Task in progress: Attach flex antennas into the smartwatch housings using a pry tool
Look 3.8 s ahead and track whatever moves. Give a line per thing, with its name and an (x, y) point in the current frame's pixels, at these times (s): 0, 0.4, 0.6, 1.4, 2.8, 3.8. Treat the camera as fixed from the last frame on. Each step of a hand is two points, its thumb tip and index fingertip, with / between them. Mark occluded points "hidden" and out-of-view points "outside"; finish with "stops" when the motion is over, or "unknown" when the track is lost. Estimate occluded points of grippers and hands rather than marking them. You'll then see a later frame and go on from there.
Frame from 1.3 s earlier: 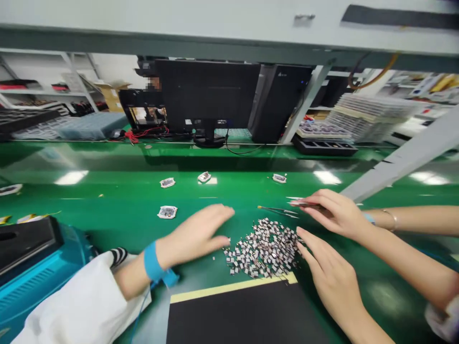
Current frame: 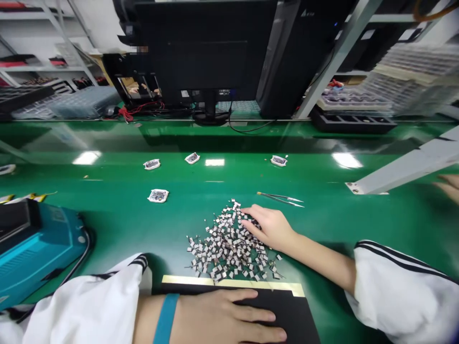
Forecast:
left hand: outside (213, 274)/(232, 245) (216, 285)/(236, 257) (222, 265)/(232, 218) (211, 223)/(220, 204) (218, 240)/(233, 215)
right hand: (243, 220)/(241, 213) (232, 201)/(225, 195) (229, 210)/(225, 208) (253, 264)/(247, 216) (249, 209)/(236, 200) (265, 238)/(250, 229)

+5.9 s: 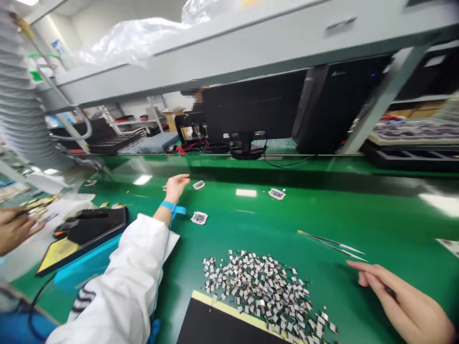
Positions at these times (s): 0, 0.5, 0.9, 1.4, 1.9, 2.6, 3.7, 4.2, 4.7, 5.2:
white smartwatch housing: (199, 218) (199, 218) (199, 218) (199, 218) (212, 220) (246, 223) (235, 223) (248, 224) (244, 228) (245, 228)
white smartwatch housing: (199, 184) (199, 184) (198, 186) (240, 227) (240, 227) (275, 228) (263, 227) (276, 224) (289, 221) (289, 221)
left hand: (191, 178)/(190, 178) (186, 187)/(178, 179) (202, 188)/(196, 175) (219, 229)/(220, 198) (220, 229)/(220, 207) (246, 233)/(247, 217) (229, 243)/(233, 243) (237, 228)/(241, 229) (240, 235)/(243, 236) (243, 231)/(245, 232)

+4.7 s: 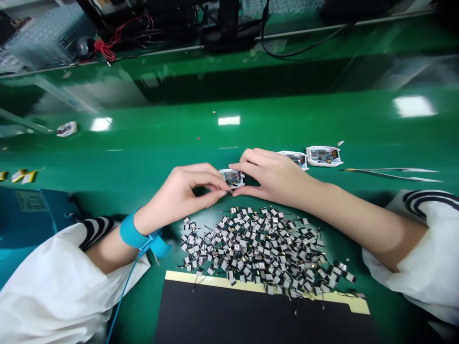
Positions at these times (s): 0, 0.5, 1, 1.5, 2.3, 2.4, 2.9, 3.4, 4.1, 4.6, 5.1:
black pry tool: hidden hidden hidden hidden (254, 172) (255, 172) (254, 172) (254, 171) (274, 159) (268, 177) (262, 192)
left hand: (226, 193)/(232, 193) (231, 184)/(233, 183) (231, 184)/(233, 185) (233, 186)/(234, 184) (233, 188)/(236, 183) (233, 187)/(236, 184) (234, 188)/(236, 185) (235, 188)/(237, 185) (235, 189)/(237, 185) (234, 188)/(233, 187) (232, 186)/(232, 188)
right hand: (234, 195)/(233, 170) (237, 196)/(234, 169) (239, 190)/(237, 172) (240, 190)/(241, 174) (240, 190)/(242, 175) (240, 190)/(242, 175) (241, 190)/(242, 174) (241, 189)/(242, 173) (263, 163)/(249, 163) (260, 183)/(245, 171) (249, 201)/(245, 192)

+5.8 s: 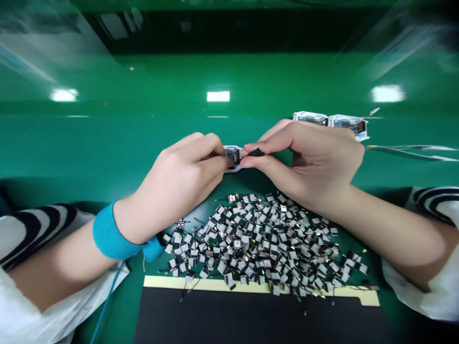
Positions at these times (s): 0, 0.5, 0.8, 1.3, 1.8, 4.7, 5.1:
white smartwatch housing: (232, 159) (233, 161) (233, 158) (231, 153) (253, 165) (239, 143) (240, 150)
black pry tool: (255, 153) (254, 150) (254, 145) (313, 100) hidden hidden hidden
left hand: (230, 167)/(218, 176) (231, 163)/(220, 173) (232, 166)/(225, 173) (236, 179)/(240, 145) (226, 171)/(242, 142) (245, 159)/(247, 117) (237, 171)/(250, 113)
right hand: (244, 158)/(258, 163) (237, 160)/(265, 165) (231, 157)/(262, 162) (296, 112)/(306, 118) (250, 169)/(253, 155) (241, 147)/(246, 147) (241, 141)/(246, 144)

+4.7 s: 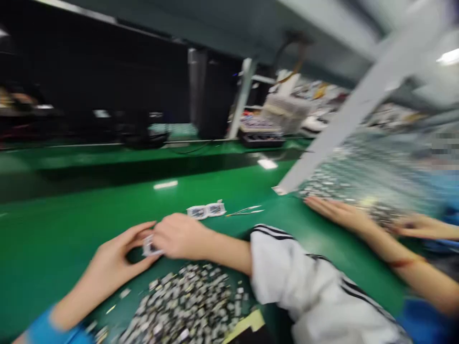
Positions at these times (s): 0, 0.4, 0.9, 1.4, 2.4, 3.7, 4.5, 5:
white smartwatch housing: (151, 246) (149, 250) (148, 256) (146, 250) (149, 251) (107, 217) (84, 234) (84, 234)
white smartwatch housing: (197, 212) (197, 212) (197, 212) (197, 212) (197, 212) (197, 217) (167, 244) (166, 255)
left hand: (157, 254)/(156, 228) (154, 263)/(157, 227) (158, 265)/(159, 226) (155, 261)/(153, 226) (154, 263)/(152, 225) (121, 224)/(106, 204) (125, 301)/(133, 292) (153, 262)/(161, 258)
right hand: (148, 251)/(159, 245) (151, 245)/(159, 243) (149, 248)/(154, 248) (154, 242)/(155, 242) (161, 246)/(153, 242) (192, 223)/(189, 203) (169, 258)/(165, 236) (168, 244)/(169, 243)

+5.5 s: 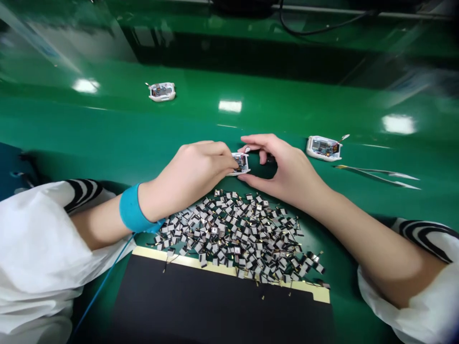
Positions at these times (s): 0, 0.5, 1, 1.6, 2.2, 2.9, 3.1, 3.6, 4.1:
black pry tool: (270, 159) (269, 158) (268, 159) (267, 159) (268, 159) (269, 159) (275, 147) (266, 154) (258, 163)
right hand: (241, 175)/(240, 142) (241, 175)/(240, 146) (242, 175)/(241, 150) (242, 176)/(241, 153) (241, 176)/(240, 155) (248, 169)/(245, 149) (271, 148)/(254, 145) (257, 158)/(266, 161) (249, 165)/(258, 171)

